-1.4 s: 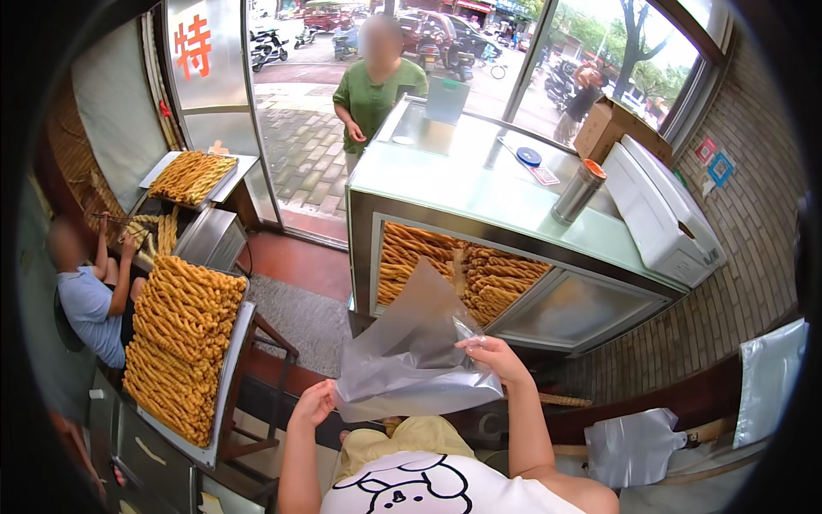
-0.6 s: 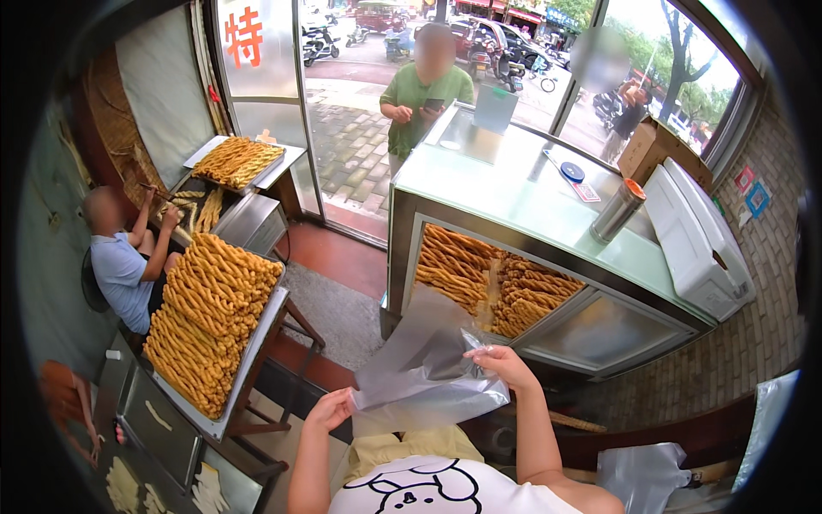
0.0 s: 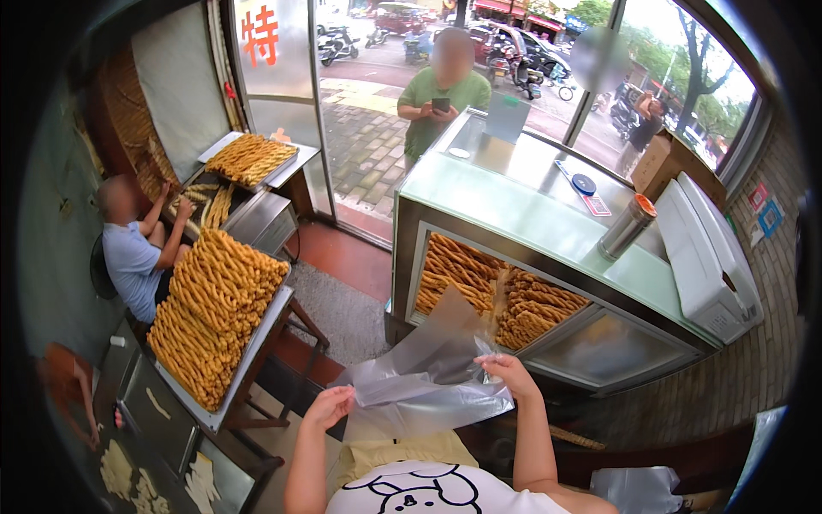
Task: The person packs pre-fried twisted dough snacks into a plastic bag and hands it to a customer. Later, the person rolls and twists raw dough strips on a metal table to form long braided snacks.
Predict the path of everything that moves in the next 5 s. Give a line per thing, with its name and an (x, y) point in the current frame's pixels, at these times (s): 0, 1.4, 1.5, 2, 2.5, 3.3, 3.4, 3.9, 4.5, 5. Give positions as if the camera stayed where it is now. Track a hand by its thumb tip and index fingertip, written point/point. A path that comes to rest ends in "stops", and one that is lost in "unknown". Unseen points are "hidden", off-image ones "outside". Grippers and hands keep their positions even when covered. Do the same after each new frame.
clear plastic bag: (426, 379) (317, 369) (319, 371) (345, 374) (348, 341) (300, 289) (327, 262) (327, 417) (277, 448) (265, 440)
bunch of fried dough twists: hidden hidden hidden hidden hidden hidden hidden hidden (212, 298) (206, 315)
left hand: (347, 389)/(350, 391) (250, 386)/(258, 391) (266, 379)/(276, 389) (321, 385)/(310, 385) (259, 353)/(262, 353) (220, 336)/(219, 328) (256, 356)/(254, 350) (313, 459)/(322, 459) (270, 463)/(271, 460) (241, 469)/(247, 464)
right hand: (485, 368)/(478, 363) (370, 336)/(377, 335) (359, 353)/(361, 350) (367, 358)/(372, 356) (446, 329)/(459, 325) (386, 260)/(379, 230) (384, 310)/(382, 286) (216, 316)/(214, 279) (211, 324)/(208, 279) (222, 321)/(199, 310)

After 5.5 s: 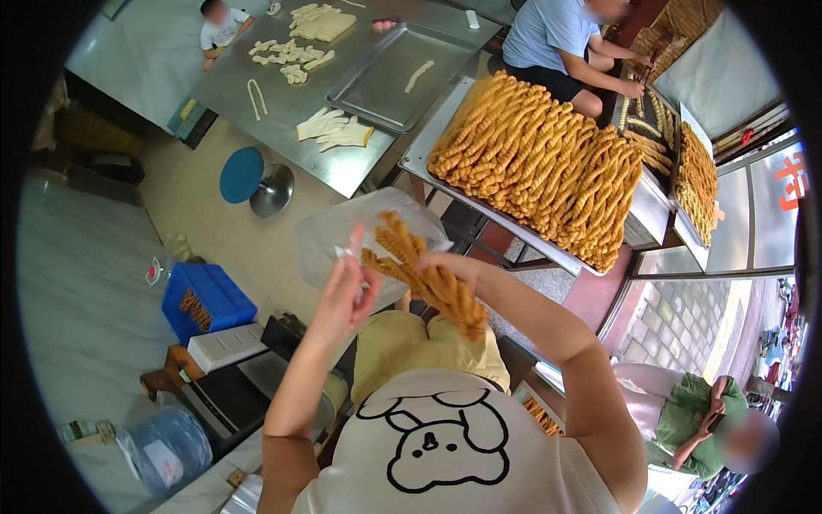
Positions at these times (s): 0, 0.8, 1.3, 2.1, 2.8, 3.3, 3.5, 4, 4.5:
clear plastic bag: (360, 238) (439, 270) (450, 262) (464, 234) (477, 256) (467, 270) (463, 272) (478, 261) (485, 257)
bunch of fried dough twists: hidden (606, 195) (599, 196) (475, 284) (460, 260) hidden hidden hidden hidden
bunch of fried dough twists: hidden hidden hidden hidden (635, 209) (628, 207) (626, 202) (639, 214) (582, 306)
left hand: (350, 253)/(358, 232) (388, 242)/(400, 239) (395, 236)/(407, 237) (386, 195)/(403, 185) (427, 242)/(449, 228) (409, 245)/(423, 236) (402, 246)/(418, 240) (417, 236)/(431, 231) (453, 216)/(464, 214)
right hand: (418, 266)/(408, 276) (584, 191)/(627, 193) (571, 192)/(620, 192) (487, 321)/(483, 269) (403, 250)/(392, 258) (604, 214)/(626, 229) (599, 211)/(617, 220) (618, 211)/(619, 214) (551, 330)/(527, 314)

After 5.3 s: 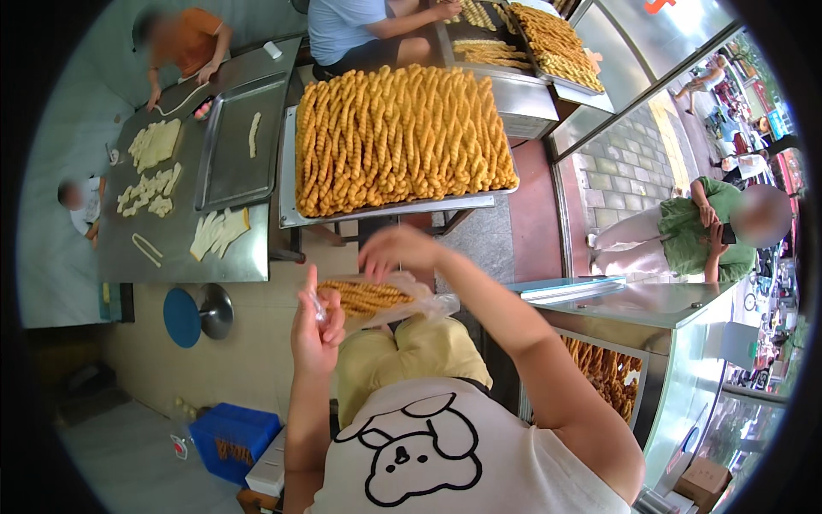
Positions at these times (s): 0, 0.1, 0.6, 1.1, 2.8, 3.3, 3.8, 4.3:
clear plastic bag: (379, 299) (385, 305) (378, 295) (383, 265) (343, 307) (332, 300) (368, 283) (348, 285)
bunch of fried dough twists: hidden hidden (479, 137) (475, 244) (346, 305) hidden hidden hidden
left hand: (295, 291)/(313, 267) (308, 296)/(326, 275) (307, 306)/(321, 289) (315, 260)/(330, 247) (245, 347)/(263, 315) (243, 312)/(247, 311) (310, 310)/(320, 299) (302, 320)/(309, 308)
right hand: (373, 258)/(367, 266) (439, 160)/(446, 157) (459, 145)/(478, 143) (507, 279)/(480, 250) (366, 288)/(364, 264) (413, 321)/(427, 301) (423, 180)/(434, 165) (409, 156)/(452, 123)

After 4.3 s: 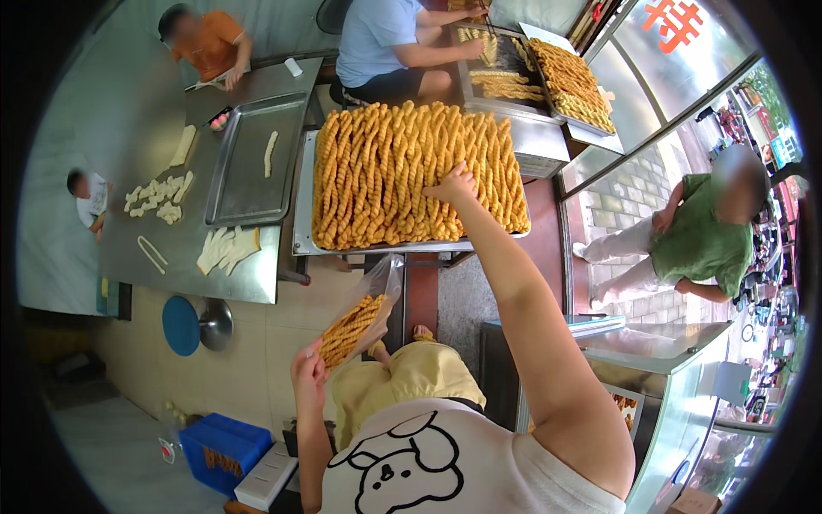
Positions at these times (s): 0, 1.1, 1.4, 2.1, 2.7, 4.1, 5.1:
clear plastic bag: (360, 321) (412, 333) (422, 336) (420, 331) (423, 330) (425, 331) (406, 324)
left hand: (313, 352)/(319, 341) (345, 322)/(354, 317) (362, 322)/(370, 318) (364, 323)/(371, 319) (362, 322)/(370, 316) (366, 317)/(374, 311) (380, 336)/(378, 309)
right hand: (424, 195)/(467, 163) (589, 177)/(597, 165) (494, 286)/(502, 266) (492, 321)/(490, 315) (488, 315)/(484, 309) (482, 314)/(476, 308) (436, 197)/(481, 176)

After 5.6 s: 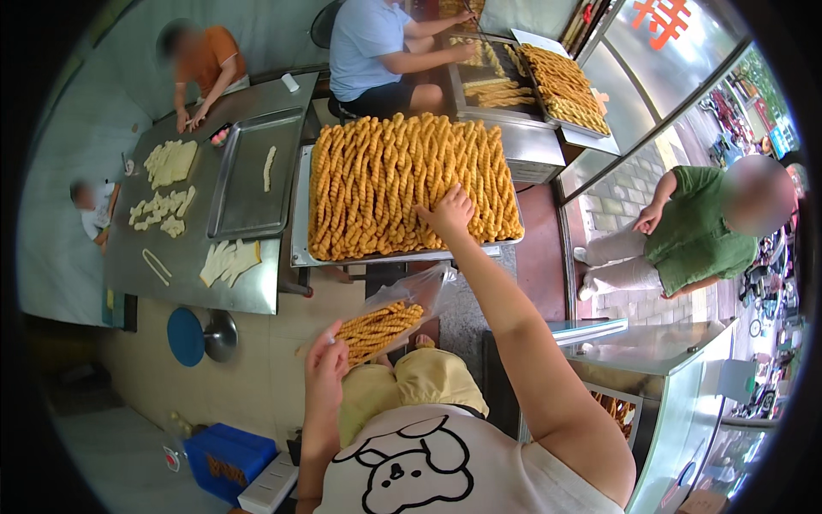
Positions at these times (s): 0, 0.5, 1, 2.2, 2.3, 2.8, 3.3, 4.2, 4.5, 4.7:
clear plastic bag: (383, 321) (392, 319) (427, 319) (422, 323) stops
left hand: (338, 342)/(340, 321) (338, 328)/(348, 311) (375, 309)/(386, 294) (378, 314)/(387, 301) (375, 314)/(385, 302) (375, 317)/(385, 304) (372, 328)/(380, 308) (370, 322)/(381, 309) (373, 328)/(381, 309) (372, 332)/(378, 312)
right hand: (421, 208)/(456, 185) (390, 327)/(382, 323) (414, 322)/(410, 319) (422, 331)/(420, 330) (422, 332)/(420, 331) (421, 332)/(420, 332) (419, 338)/(420, 338) (428, 332)/(428, 331) stops

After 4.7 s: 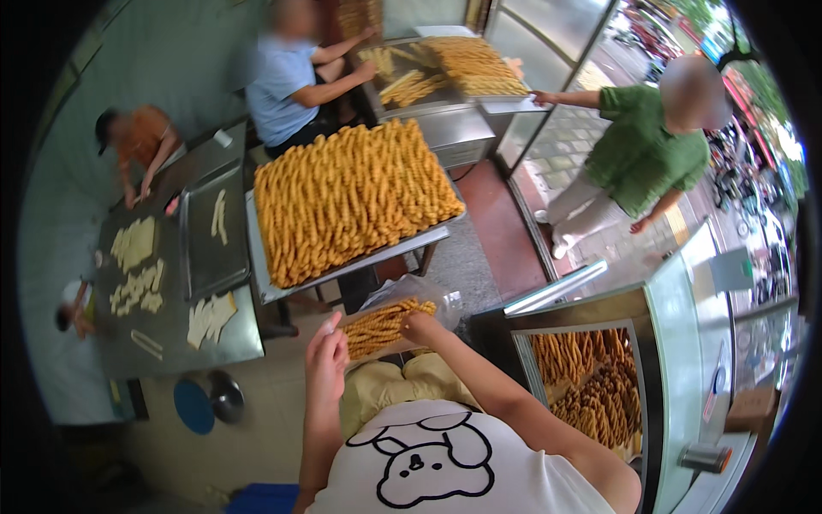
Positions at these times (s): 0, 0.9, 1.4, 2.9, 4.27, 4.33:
clear plastic bag: (388, 323) (351, 323) (351, 326) (356, 317) (338, 329) (338, 326)
bunch of fried dough twists: hidden hidden (395, 188) (432, 299) hidden hidden
left hand: (336, 332)/(338, 314) (315, 345)/(314, 329) (313, 350)/(313, 335) (313, 330)/(311, 314) (304, 365)/(299, 348) (302, 365)/(297, 347)
right hand: (402, 328)/(406, 328) (358, 226)/(389, 181) (378, 200)/(403, 172) (460, 292)/(435, 292) (409, 201)/(414, 196) (408, 201)/(412, 195)

